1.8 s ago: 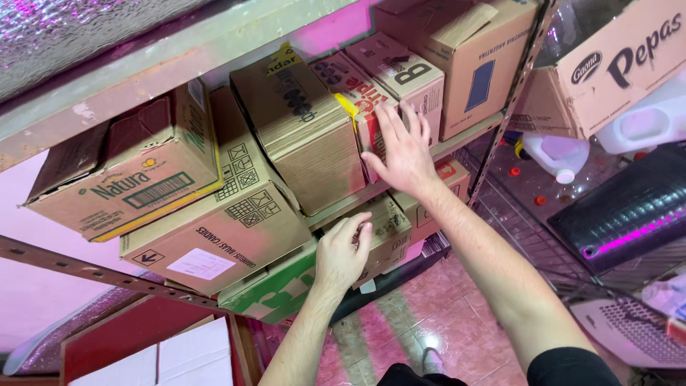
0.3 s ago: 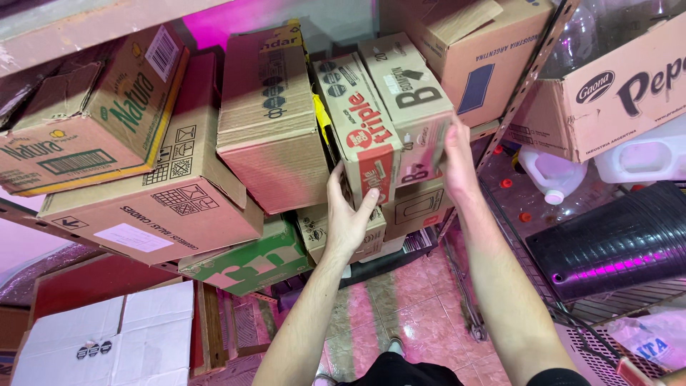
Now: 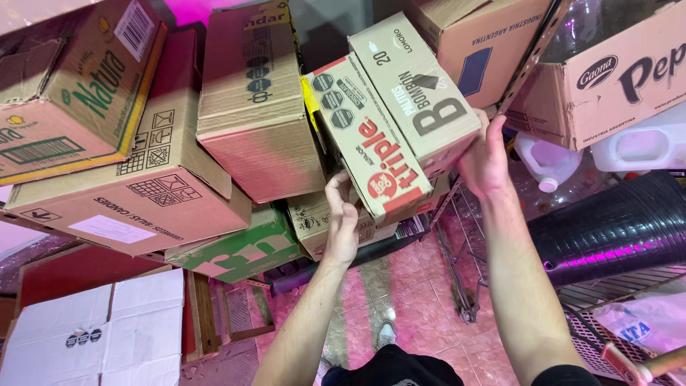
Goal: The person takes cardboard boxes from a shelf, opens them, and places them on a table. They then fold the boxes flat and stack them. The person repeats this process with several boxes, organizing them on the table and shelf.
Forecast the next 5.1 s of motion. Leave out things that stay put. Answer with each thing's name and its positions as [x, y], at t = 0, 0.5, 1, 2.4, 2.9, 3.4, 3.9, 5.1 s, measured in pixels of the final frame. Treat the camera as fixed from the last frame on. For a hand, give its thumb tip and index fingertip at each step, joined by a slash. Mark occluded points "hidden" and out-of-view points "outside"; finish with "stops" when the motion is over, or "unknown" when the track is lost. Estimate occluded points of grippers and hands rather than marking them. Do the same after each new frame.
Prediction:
cardboard box with red 'triple' print: [364, 139] [360, 236] [312, 292] [339, 283] [339, 255] [349, 228] [339, 218] [319, 212]
'Palitos Bombon' cardboard box: [416, 94] [421, 211] [358, 265] [438, 212] [416, 180] [415, 169] stops
brown cardboard box with yellow tape: [259, 107] [259, 107] [259, 107] [259, 107] [259, 107] [259, 107] [259, 107] [273, 104]
large candies cardboard box with white label: [139, 188] [139, 188] [139, 188] [139, 188] [139, 188] [139, 188] [139, 188] [151, 197]
left hand: [348, 204]/[349, 175] [392, 283]/[349, 237] [317, 294]/[311, 272] [289, 289]/[304, 284] [291, 265]/[310, 257] [303, 240]/[318, 236] [310, 233]/[291, 224] [233, 167]/[191, 142]
right hand: [509, 118]/[461, 112] [467, 268]/[461, 215] [332, 336]/[333, 282] [478, 222]/[468, 220] [474, 157]/[461, 164] [415, 211]/[421, 205] [373, 227]/[380, 201] [305, 125]/[307, 89]

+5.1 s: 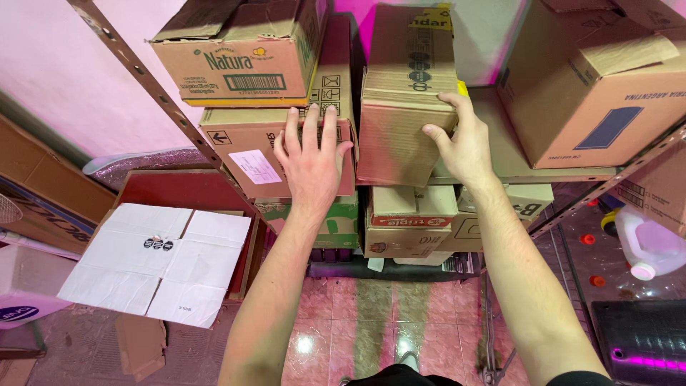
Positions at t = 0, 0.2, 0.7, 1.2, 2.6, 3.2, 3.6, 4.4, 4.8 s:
white cardboard box: [159, 261] [159, 261] [159, 261] [159, 261] [159, 261] [167, 248] [170, 250] [163, 251] [147, 244]
brown cardboard box with yellow tape: [407, 99] [391, 97] [376, 93] [386, 107] hidden hidden hidden hidden hidden
large candies cardboard box with white label: [277, 145] [270, 137] [261, 138] [272, 143] hidden hidden hidden hidden hidden
left hand: [351, 142]/[332, 109] [341, 136]/[319, 102] [330, 136]/[307, 105] [338, 212]/[328, 195] [130, 336]/[134, 332] [119, 305]/[143, 280] [125, 312]/[160, 281] [145, 284]/[164, 251] [146, 238]/[154, 238]
right hand: [426, 125]/[442, 94] [415, 117]/[427, 87] [400, 111]/[416, 68] [388, 178]/[396, 159] [191, 322]/[180, 294] [212, 266]/[210, 248] [202, 285]/[202, 251] [197, 271]/[196, 260] [171, 266]/[180, 247]

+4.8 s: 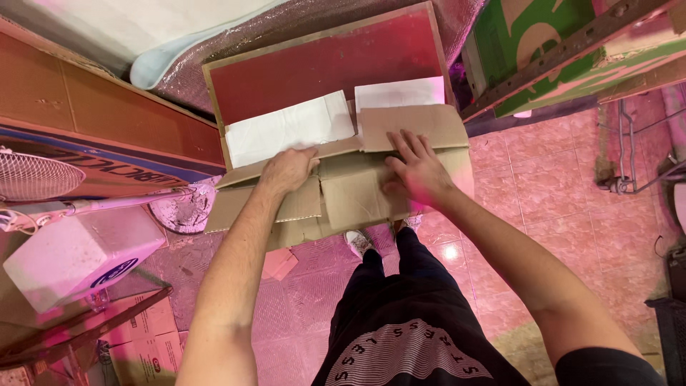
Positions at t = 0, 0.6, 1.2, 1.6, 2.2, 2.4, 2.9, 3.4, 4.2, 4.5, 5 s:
white cardboard box: [343, 166] [346, 143] [336, 159] [328, 161] [343, 156] [343, 160] [345, 143] [342, 140] [347, 138] [344, 145] [350, 150]
left hand: [319, 158]/[316, 154] [317, 113]/[304, 116] [337, 143]/[334, 109] [329, 235]/[307, 206] [297, 245]/[276, 202] [295, 250]/[274, 207] [300, 213]/[272, 209] [297, 223]/[263, 221] [339, 219]/[322, 206] [336, 194]/[328, 195] [428, 107]/[418, 106]
right hand: [386, 184]/[389, 158] [390, 172]/[398, 176] [355, 209]/[352, 174] [384, 95]/[358, 67] [381, 79]/[377, 58] [377, 77]/[377, 58] [384, 67]/[378, 58] [362, 100]/[381, 60] [361, 50]/[367, 19] [363, 154]/[368, 131] [353, 194]/[362, 150]

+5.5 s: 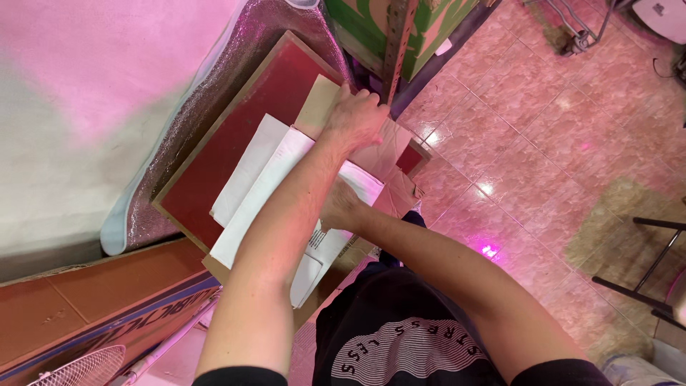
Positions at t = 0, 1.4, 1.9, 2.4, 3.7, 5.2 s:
white cardboard box: [305, 204] [287, 209] [292, 210] [242, 181] [272, 208] [293, 200]
left hand: [379, 142]/[383, 110] [287, 228]/[269, 210] [259, 244]/[232, 255] [202, 297]/[212, 283] [252, 234]/[259, 227] [303, 281]/[267, 261]
right hand: [322, 221]/[316, 197] [312, 196]/[304, 155] [315, 166]/[317, 133] [340, 109]/[329, 119] [289, 177]/[270, 174] [268, 126]/[269, 109]

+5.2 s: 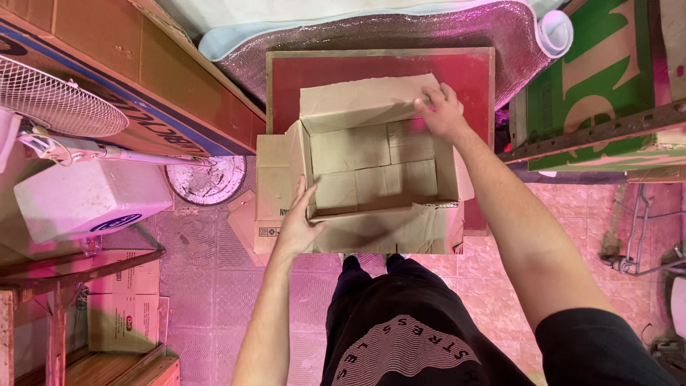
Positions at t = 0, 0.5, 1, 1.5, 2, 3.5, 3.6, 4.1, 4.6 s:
white cardboard box: [377, 166] [377, 151] [375, 148] [380, 143] [385, 151] [394, 171] [398, 176] [395, 170] [384, 166]
left hand: [328, 228]/[318, 187] [321, 228]/[310, 195] [321, 209]/[283, 204] [345, 220]/[343, 216] [361, 226]/[365, 207] [491, 183]/[493, 170] [481, 170]/[477, 170] [412, 167]/[424, 170] [337, 181]/[313, 150]
right hand: [415, 100]/[425, 89] [428, 86]/[431, 82] [422, 105]/[435, 86] [421, 98]/[434, 84] [432, 73]/[455, 46] [393, 170]/[396, 172] [395, 172]/[394, 177] [398, 176]/[412, 183] [436, 161]/[459, 150]

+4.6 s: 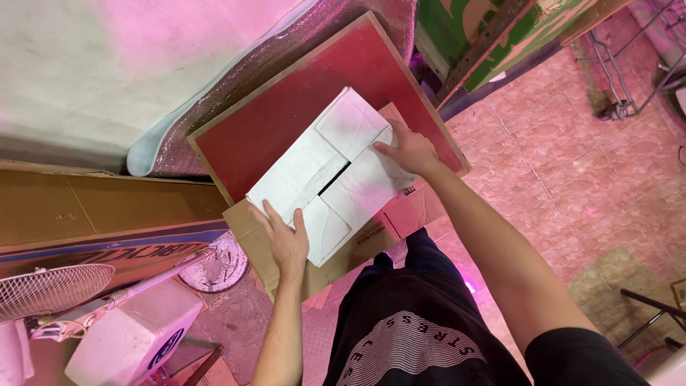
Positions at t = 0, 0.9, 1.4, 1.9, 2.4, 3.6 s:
white cardboard box: [332, 177] [420, 179] outside outside outside outside
left hand: [302, 213]/[266, 201] [309, 213]/[309, 189] [530, 126]/[531, 116] outside outside outside
right hand: [372, 146]/[387, 122] [502, 227]/[547, 154] outside outside outside outside

